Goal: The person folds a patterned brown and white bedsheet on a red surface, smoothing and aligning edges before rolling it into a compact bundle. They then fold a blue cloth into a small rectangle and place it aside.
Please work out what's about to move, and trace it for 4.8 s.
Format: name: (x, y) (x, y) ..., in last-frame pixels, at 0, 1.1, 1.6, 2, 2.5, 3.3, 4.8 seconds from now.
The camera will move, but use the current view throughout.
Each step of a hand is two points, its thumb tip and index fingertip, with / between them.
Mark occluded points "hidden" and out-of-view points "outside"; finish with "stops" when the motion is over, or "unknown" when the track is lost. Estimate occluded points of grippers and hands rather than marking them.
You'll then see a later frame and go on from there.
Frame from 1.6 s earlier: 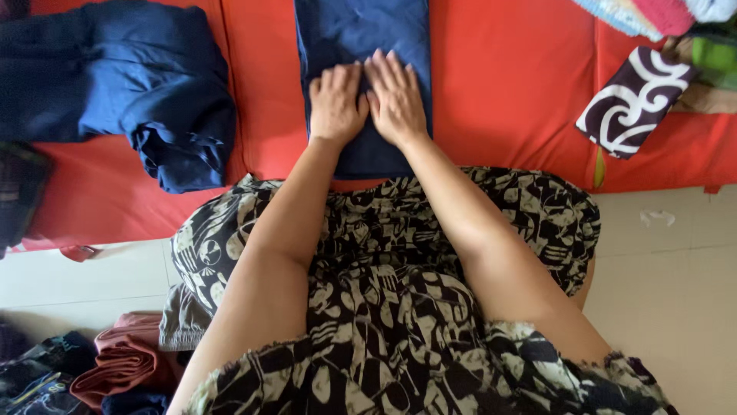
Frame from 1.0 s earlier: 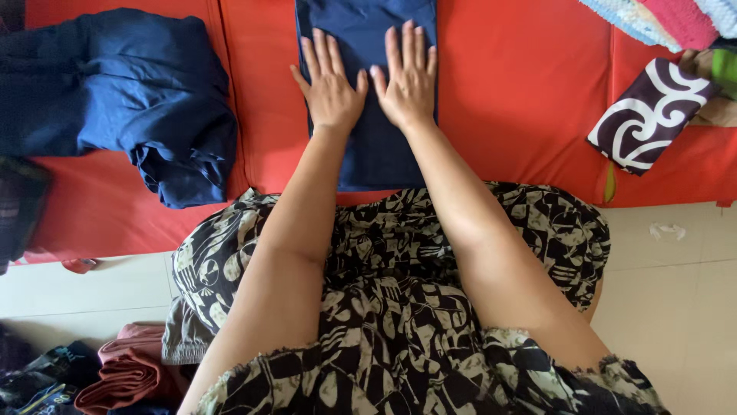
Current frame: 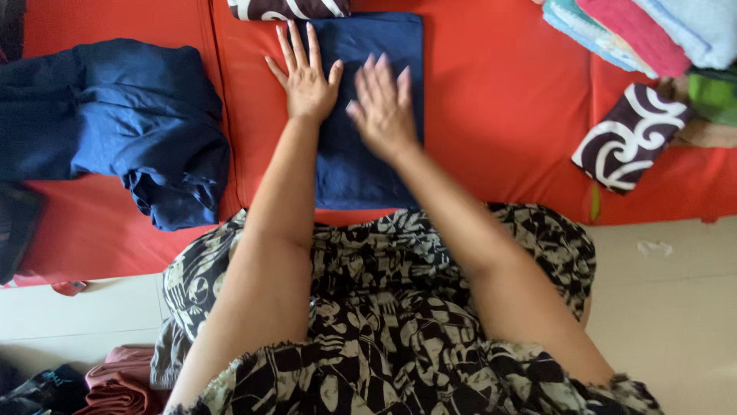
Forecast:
folded blue cloth: (357, 112) (364, 161) (373, 130) (381, 110) (369, 118) (365, 130) (389, 174)
left hand: (342, 64)/(308, 25) (332, 166)/(336, 168) (319, 142)/(320, 135) (318, 111)/(306, 104) (370, 115)/(352, 79) (369, 152)/(351, 124) (385, 170)/(377, 134)
right hand: (355, 101)/(364, 62) (421, 187)/(411, 183) (421, 98)/(417, 95) (433, 79)/(450, 65) (363, 113)/(368, 76) (404, 142)/(426, 131) (391, 161)/(397, 129)

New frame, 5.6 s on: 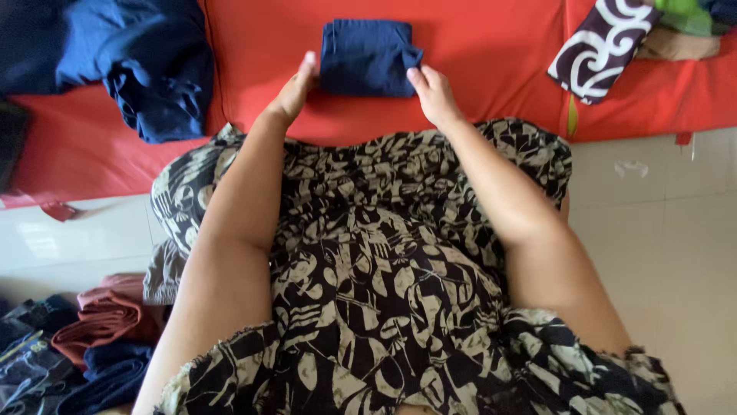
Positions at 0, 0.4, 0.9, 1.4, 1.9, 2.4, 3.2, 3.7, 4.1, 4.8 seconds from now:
folded blue cloth: (368, 59) (371, 49) (377, 39) (373, 48) (412, 75) (679, 60) (624, 66) stops
large navy blue garment: (115, 52) (115, 52) (115, 52) (115, 52) (115, 52) (115, 52) (115, 52) (217, 50) (293, 55) (411, 102)
left hand: (319, 61)/(334, 67) (339, 52)/(326, 53) (345, 39)/(328, 40) (343, 40)/(328, 38) (372, 48)/(357, 18) (595, 79)/(612, 31) (511, 78)/(520, 39) (239, 68)/(207, 30) (337, 116)/(334, 85) (381, 131)/(362, 95)
right hand: (410, 73)/(411, 82) (409, 33)/(420, 42) (361, 49)/(361, 6) (373, 41)/(383, 9) (424, 76)/(442, 65) (667, 81)/(690, 76) (547, 49)/(567, 20) (298, 85)/(290, 58) (354, 39)/(363, 28) (434, 90)/(453, 57)

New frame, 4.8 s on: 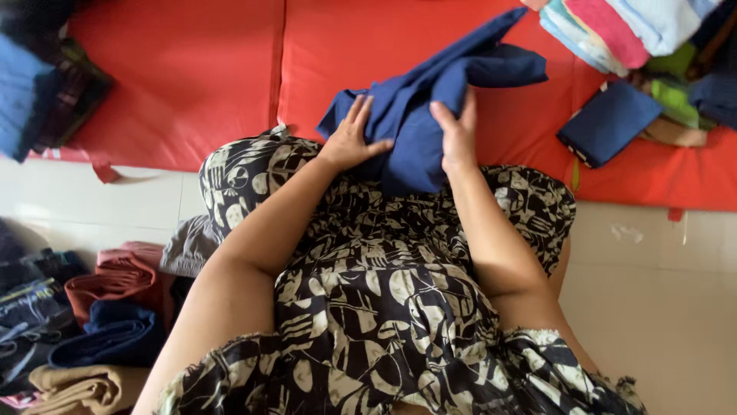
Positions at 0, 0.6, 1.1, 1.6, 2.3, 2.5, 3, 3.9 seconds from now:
large navy blue garment: (417, 115) (425, 92) (400, 89) (406, 107) (412, 106) (412, 104) (370, 93) (426, 84)
left hand: (383, 135)/(370, 98) (353, 95)/(374, 99) (362, 119)/(358, 101) (321, 89)/(330, 92) (345, 110)/(320, 76) (364, 120)/(366, 52) (289, 76)/(285, 64) (372, 65)/(375, 67)
right hand: (437, 103)/(459, 77) (501, 33)/outside (444, 110)/(446, 87) (528, 98)/(545, 81) (428, 106)/(419, 100) (422, 117)/(417, 116) (471, 123)/(486, 130) (513, 88)/(510, 80)

